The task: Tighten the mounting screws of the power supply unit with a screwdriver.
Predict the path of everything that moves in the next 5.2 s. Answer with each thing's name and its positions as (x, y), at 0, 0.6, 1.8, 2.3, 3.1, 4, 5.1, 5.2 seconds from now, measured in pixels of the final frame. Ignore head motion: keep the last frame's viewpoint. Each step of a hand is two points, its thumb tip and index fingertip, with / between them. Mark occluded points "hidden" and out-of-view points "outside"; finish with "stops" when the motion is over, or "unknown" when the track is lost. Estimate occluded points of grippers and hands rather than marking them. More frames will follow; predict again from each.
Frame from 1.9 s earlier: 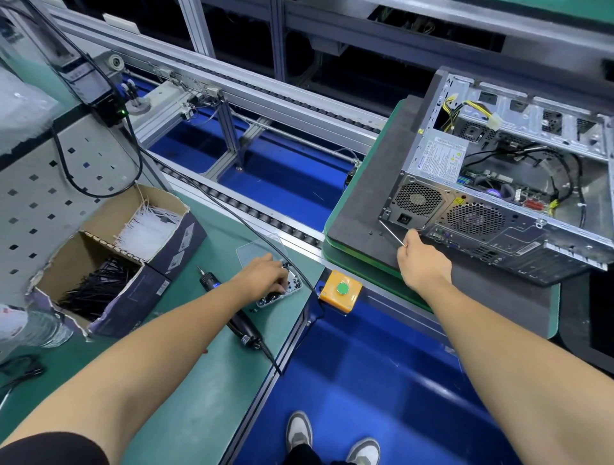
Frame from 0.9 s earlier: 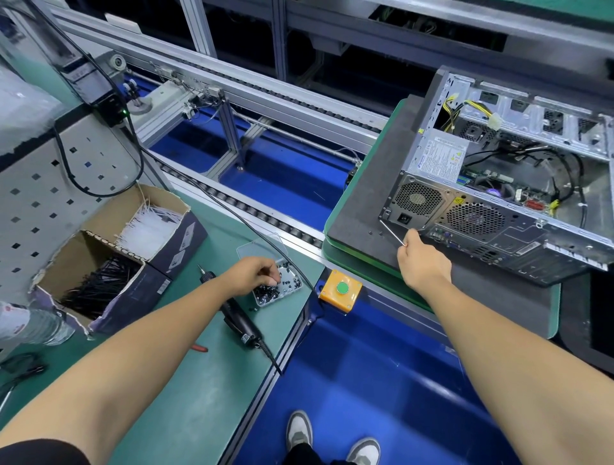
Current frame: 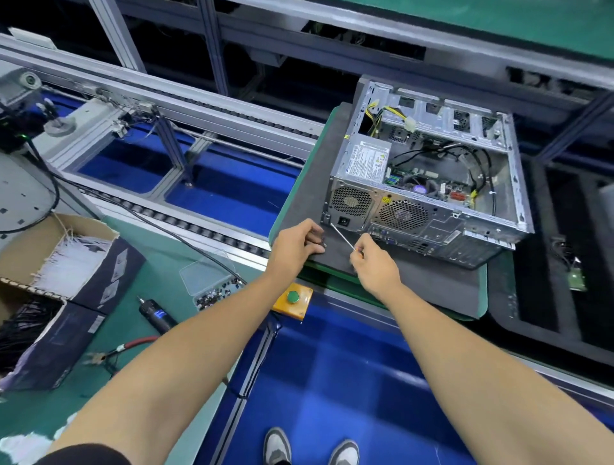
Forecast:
orange and black handled screwdriver: (353, 247) (350, 252) (416, 276) (411, 269) (408, 269) stops
left hand: (320, 250)/(320, 237) (311, 232)/(303, 225) (419, 244)/(405, 247) (415, 236)/(397, 239) (418, 237)/(416, 243) (415, 238)/(404, 240) (416, 242)/(391, 239) (414, 242)/(389, 234)
right hand: (356, 253)/(358, 256) (355, 258)/(356, 260) (413, 286)/(418, 290) (408, 275)/(413, 281) (406, 271)/(407, 278) (406, 268)/(406, 274) (399, 264)/(397, 272) (400, 268)/(403, 276)

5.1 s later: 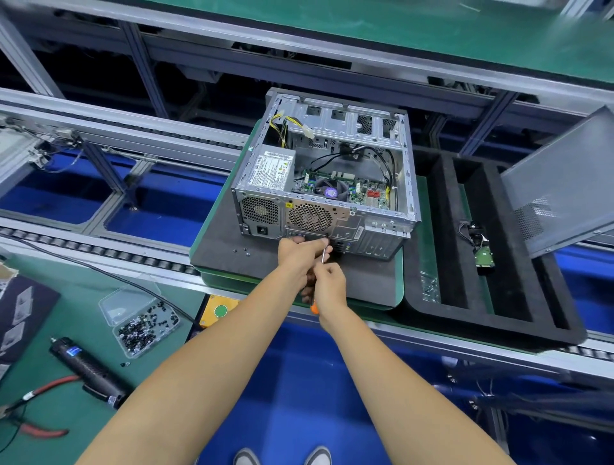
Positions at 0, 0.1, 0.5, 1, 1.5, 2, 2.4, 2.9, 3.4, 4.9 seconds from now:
left hand: (328, 243)/(310, 242) (327, 243)/(305, 238) (327, 241)/(307, 238) (327, 243)/(333, 254) (296, 270)/(298, 295) (308, 269)/(318, 286) (315, 266)/(314, 287) (318, 270)/(321, 288) (317, 269)/(307, 287) (321, 258)/(323, 278)
right hand: (315, 265)/(314, 274) (316, 269)/(319, 276) (323, 276)/(312, 279) (315, 268)/(314, 282) (308, 267)/(310, 277) (320, 212)/(327, 177) (328, 215)/(338, 219) (327, 215)/(333, 224) stops

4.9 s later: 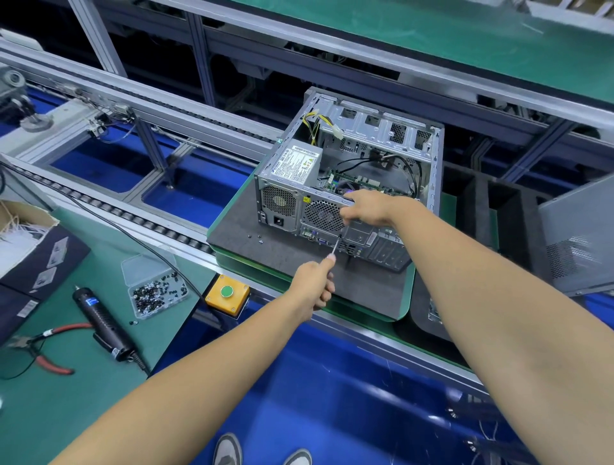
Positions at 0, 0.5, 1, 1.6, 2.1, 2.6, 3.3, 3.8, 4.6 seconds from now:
left hand: (330, 256)/(329, 276) (322, 256)/(316, 268) (335, 258)/(342, 265) (330, 266)/(340, 268) (327, 261)/(318, 259) (335, 258)/(341, 266) stops
right hand: (343, 215)/(347, 224) (342, 215)/(345, 213) (342, 217)/(341, 212) (343, 216)/(340, 197) (343, 216)/(340, 195) (343, 217)/(341, 196) (344, 217)/(342, 204) stops

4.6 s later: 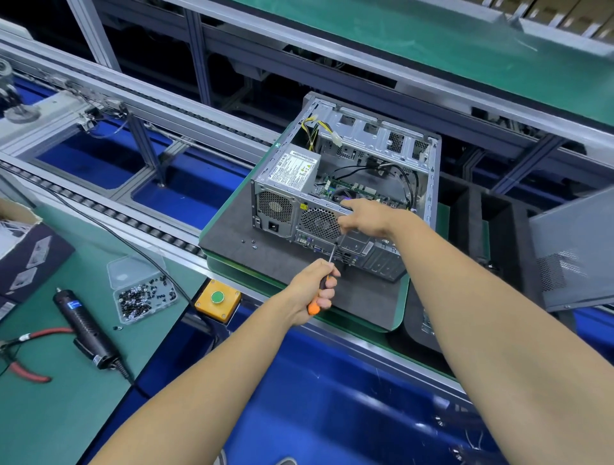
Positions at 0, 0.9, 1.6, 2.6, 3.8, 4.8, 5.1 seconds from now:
orange and black handled screwdriver: (327, 271) (324, 256) (327, 265) (248, 268) (272, 252) (294, 270) (293, 276)
left hand: (331, 270)/(336, 275) (321, 261)/(319, 267) (327, 257)/(331, 268) (237, 249)/(238, 261) (252, 228)/(249, 225) (287, 230)/(292, 234) (306, 239)/(309, 245)
right hand: (341, 227)/(337, 211) (340, 227)/(337, 205) (340, 225)/(338, 205) (273, 254)/(281, 228) (280, 266)/(277, 279) (296, 284)/(301, 292) (289, 291)/(283, 298)

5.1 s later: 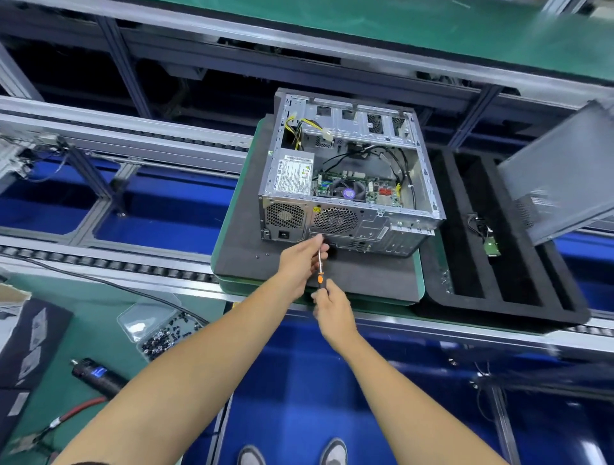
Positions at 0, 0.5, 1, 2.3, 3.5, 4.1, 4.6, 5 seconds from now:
orange and black handled screwdriver: (320, 277) (311, 273) (300, 282) (302, 280) (310, 275) (229, 271) (229, 263) (197, 286)
left hand: (322, 238)/(325, 243) (314, 235)/(321, 239) (303, 239)/(306, 248) (313, 234)/(323, 243) (310, 237)/(321, 240) (271, 247)/(264, 255) (212, 226)/(221, 227) (164, 264)/(168, 268)
right hand: (320, 293)/(318, 302) (310, 287)/(304, 294) (314, 270)/(320, 271) (357, 202)/(336, 203) (352, 202)/(335, 205) (347, 199)/(336, 205) (284, 239)/(286, 213) (204, 305)/(200, 315)

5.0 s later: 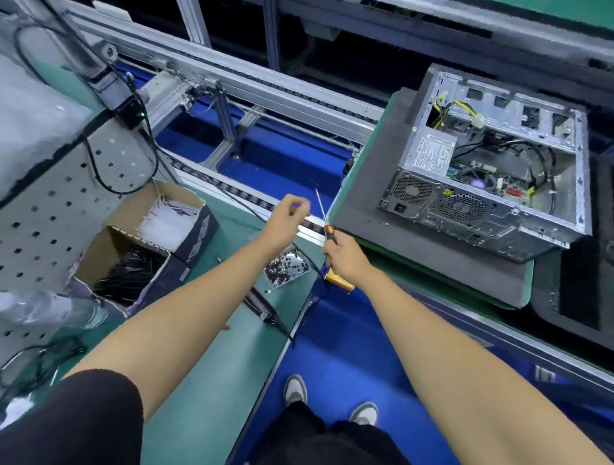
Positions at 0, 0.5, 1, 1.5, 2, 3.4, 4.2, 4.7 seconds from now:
orange and black handled screwdriver: (328, 229) (319, 265) (315, 266) (334, 264) (383, 270) (436, 251) (426, 245) (423, 247)
left hand: (310, 205)/(310, 209) (283, 261)/(281, 255) (287, 264)/(285, 262) (318, 232)/(318, 227) (369, 229)/(370, 225) (441, 219)/(437, 226) (435, 214)/(437, 222) (436, 220)/(435, 224)
right hand: (329, 246)/(326, 252) (318, 279)/(314, 283) (317, 277)/(310, 283) (337, 277)/(332, 288) (382, 286)/(380, 296) (428, 266)/(431, 271) (421, 257)/(415, 259) (413, 256)/(413, 258)

